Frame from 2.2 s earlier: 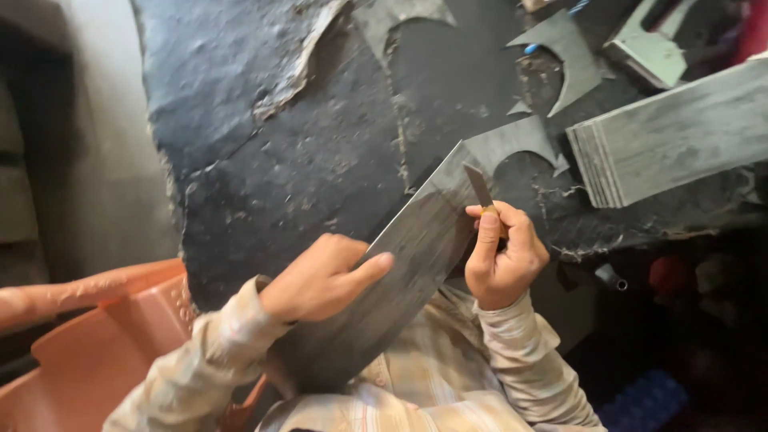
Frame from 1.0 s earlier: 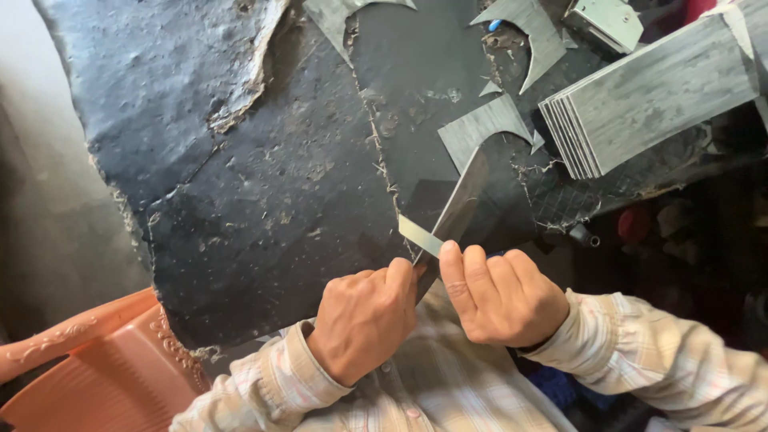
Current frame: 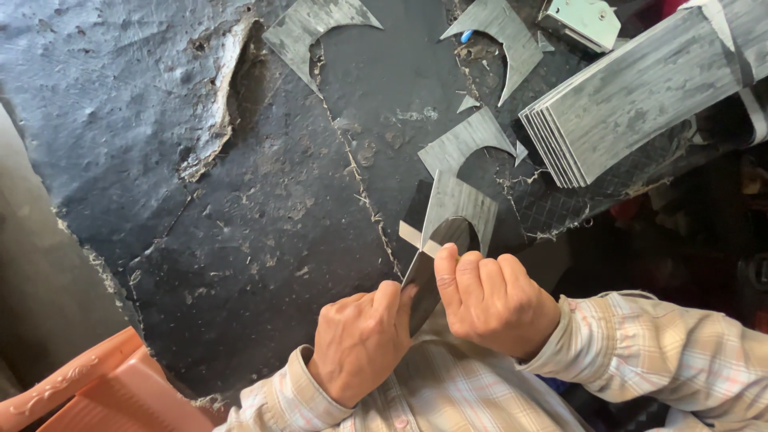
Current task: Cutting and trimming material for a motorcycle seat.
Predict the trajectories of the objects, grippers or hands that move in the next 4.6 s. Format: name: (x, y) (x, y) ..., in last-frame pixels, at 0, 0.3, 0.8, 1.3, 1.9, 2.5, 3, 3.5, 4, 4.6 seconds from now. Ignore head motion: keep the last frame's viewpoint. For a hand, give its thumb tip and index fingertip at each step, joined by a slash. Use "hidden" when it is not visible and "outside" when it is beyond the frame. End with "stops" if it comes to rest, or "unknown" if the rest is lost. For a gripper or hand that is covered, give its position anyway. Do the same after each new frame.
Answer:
long grey flexible strip: (426, 294) (425, 298) (420, 299) (388, 303) (381, 327) (410, 349) (420, 331) (442, 337) (368, 332) outside
yellow-handled cutter blade: (426, 244) (428, 247) (429, 248) (509, 228) (477, 213) (420, 280) (425, 278) (438, 220) (479, 222) (473, 206)
grey arch-shaped offcut: (461, 204) (465, 211) (462, 217) (563, 217) (650, 314) stops
left hand: (415, 294)/(393, 315) (413, 298)/(391, 318) (408, 303)/(385, 323) (370, 314)/(357, 325) (363, 289)/(343, 311) (406, 302)/(390, 326) (413, 309)/(398, 333) (423, 338)/(409, 356) (375, 260)/(372, 270) (186, 359)/(136, 394)
right hand: (459, 262)/(456, 239) (461, 264)/(460, 241) (463, 261)/(464, 242) (527, 246)/(535, 231) (485, 227)/(485, 221) (460, 288)/(454, 274) (459, 294)/(453, 275) (460, 259)/(460, 236) (488, 235)/(487, 227) (476, 227)/(466, 221)

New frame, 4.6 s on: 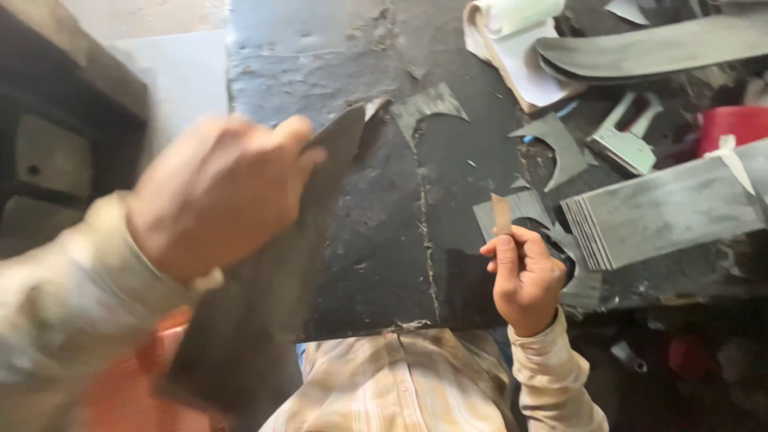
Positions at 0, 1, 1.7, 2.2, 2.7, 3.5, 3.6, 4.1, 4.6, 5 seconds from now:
long grey flexible strip: (266, 288) (247, 220) (240, 232) (252, 237) (267, 229) (256, 245) (258, 247) (249, 250) (256, 262) (254, 254)
yellow-handled cutter blade: (503, 221) (455, 199) (458, 198) (453, 198) (457, 198) (452, 206) (450, 206) (451, 204) (461, 209) (466, 210)
left hand: (332, 166)/(299, 173) (428, 212)/(409, 216) (421, 215)/(418, 220) (427, 206)/(415, 215) (434, 199)/(415, 205) (432, 220)/(410, 216) (432, 219)/(411, 217) (420, 217)/(414, 224) (436, 236)/(426, 239) (439, 226)/(417, 235)
right hand: (500, 235)/(495, 232) (460, 218)/(464, 205) (458, 218)/(464, 202) (455, 217)/(463, 201) (455, 221)/(459, 214) (459, 220)/(461, 209) (459, 220)/(460, 210) (456, 228)/(459, 213) (456, 234)/(463, 220) (473, 227)/(476, 217)

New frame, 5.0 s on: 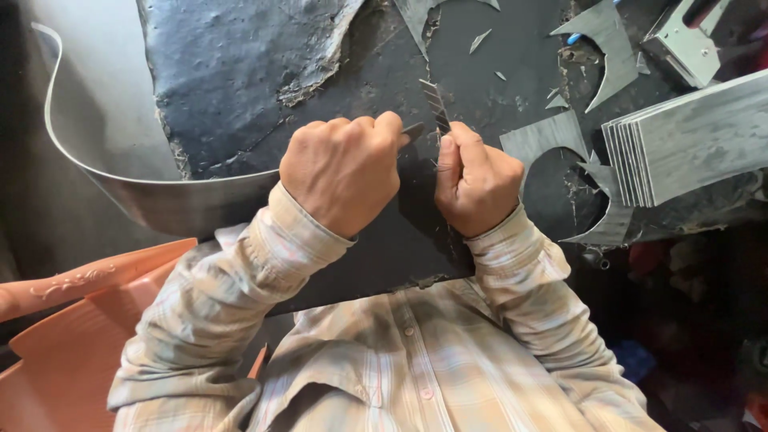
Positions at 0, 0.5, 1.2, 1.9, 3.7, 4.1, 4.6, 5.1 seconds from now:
long grey flexible strip: (156, 204) (165, 202) (184, 215) (332, 170) hidden (133, 190) (378, 286) (245, 216)
yellow-handled cutter blade: (438, 113) (417, 122) (424, 120) (492, 136) (510, 143) (504, 137) (548, 154) (548, 160)
left hand: (404, 138)/(378, 152) (401, 142)/(391, 153) (408, 126)/(382, 135) (442, 65)/(406, 48) unknown
right hand: (448, 135)/(451, 122) (428, 150)/(430, 128) (429, 141)/(433, 135) (513, 147)/(520, 131) (475, 261)/(481, 258) (488, 163)/(508, 145) (549, 148)/(539, 151) (546, 175)/(544, 170)

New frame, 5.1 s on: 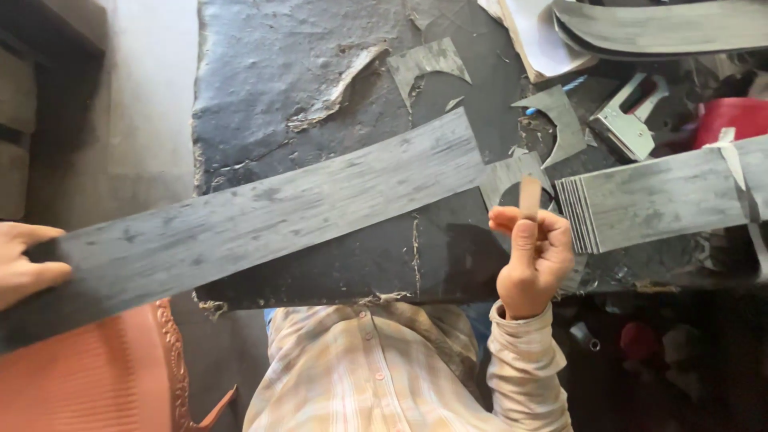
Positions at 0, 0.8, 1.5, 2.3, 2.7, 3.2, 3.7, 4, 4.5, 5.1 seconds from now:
long grey flexible strip: (246, 228) (275, 170) (267, 166) (266, 165) (275, 173) (270, 173) (281, 168) (288, 164) (282, 164) (279, 177)
yellow-handled cutter blade: (528, 206) (450, 222) (462, 169) (512, 193) (469, 176) (450, 171) (453, 172) (461, 183) (466, 197) (467, 203)
left hand: (63, 280)/(73, 259) (411, 225)/(421, 168) (407, 243)/(429, 177) (417, 234)/(419, 153) (416, 239)/(427, 180) (415, 241)/(426, 182) (416, 237)/(428, 181) (419, 236)/(430, 184) (418, 238)/(431, 183) (417, 234)/(424, 168)
right hand: (525, 219)/(524, 216) (461, 235)/(466, 228) (472, 190)/(464, 164) (510, 201)/(519, 182) (488, 183)/(485, 166) (465, 184)/(456, 164) (482, 196)/(458, 166) (487, 212)/(466, 178) (475, 230)/(470, 193) (474, 215)/(481, 190)

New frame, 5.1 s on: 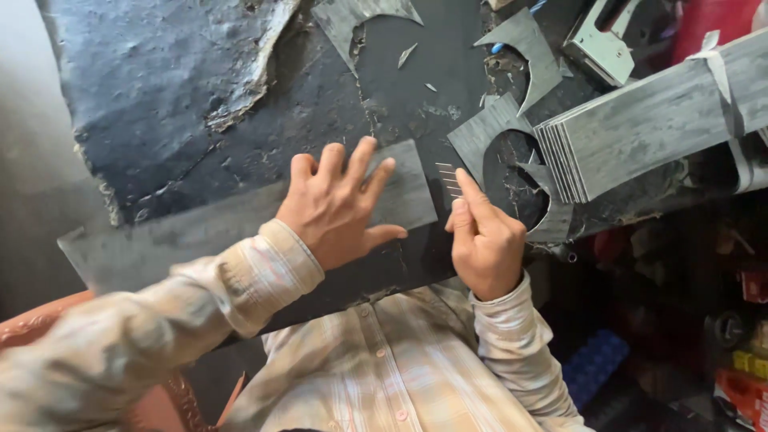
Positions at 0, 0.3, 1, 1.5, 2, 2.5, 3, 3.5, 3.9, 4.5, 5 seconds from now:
long grey flexible strip: (222, 230) (339, 282) (340, 277) (340, 275) (340, 270) (340, 271) (336, 259) (336, 267) (341, 267) (339, 263) (329, 250)
yellow-handled cutter blade: (451, 186) (425, 179) (408, 163) (411, 163) (415, 172) (419, 185) (467, 158) (430, 147) stops
left hand: (403, 239)/(391, 161) (373, 222)/(343, 157) (375, 224)/(345, 167) (375, 221)/(342, 161) (375, 216)/(340, 154) (380, 212)/(340, 148) (369, 203)/(365, 187) (376, 198)/(383, 197) (381, 199)/(389, 199) (383, 189)/(387, 184) (372, 178)/(371, 176)
right hand: (463, 199)/(464, 167) (438, 194)/(436, 167) (427, 190)/(415, 161) (432, 200)/(416, 159) (427, 207)/(424, 170) (423, 219)/(431, 182) (440, 194)/(461, 169) (395, 198)/(424, 168) (398, 200)/(413, 187) (416, 192)/(423, 189) (435, 237)/(437, 245)

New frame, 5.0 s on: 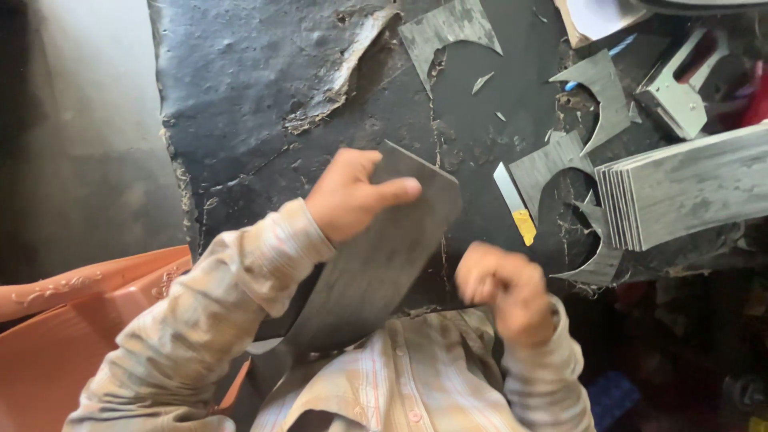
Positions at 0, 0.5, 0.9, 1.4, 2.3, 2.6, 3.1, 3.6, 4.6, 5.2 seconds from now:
long grey flexible strip: (366, 264) (363, 307) (376, 305) (389, 305) (372, 311) (370, 310) (374, 312) (383, 311) (317, 332) (320, 342)
yellow-handled cutter blade: (515, 204) (515, 204) (515, 204) (515, 204) (515, 204) (515, 204) (515, 204) (515, 204) (492, 159) (391, 175)
left hand: (420, 198)/(417, 195) (429, 231)/(404, 234) (431, 250)/(420, 252) (431, 262)/(415, 262) (422, 256)/(422, 258) (421, 259)/(414, 264) (423, 250)/(415, 257) (423, 252)/(414, 258) (376, 207)/(367, 219) (376, 210)/(370, 220)
right hand: (473, 266)/(474, 274) (469, 222)/(465, 199) (453, 244)/(440, 214) (437, 252)/(439, 215) (446, 261)/(437, 245) (443, 252)/(433, 235) (443, 242)/(434, 226) (446, 239)/(439, 233) (516, 177)/(524, 180) (431, 214)/(422, 182)

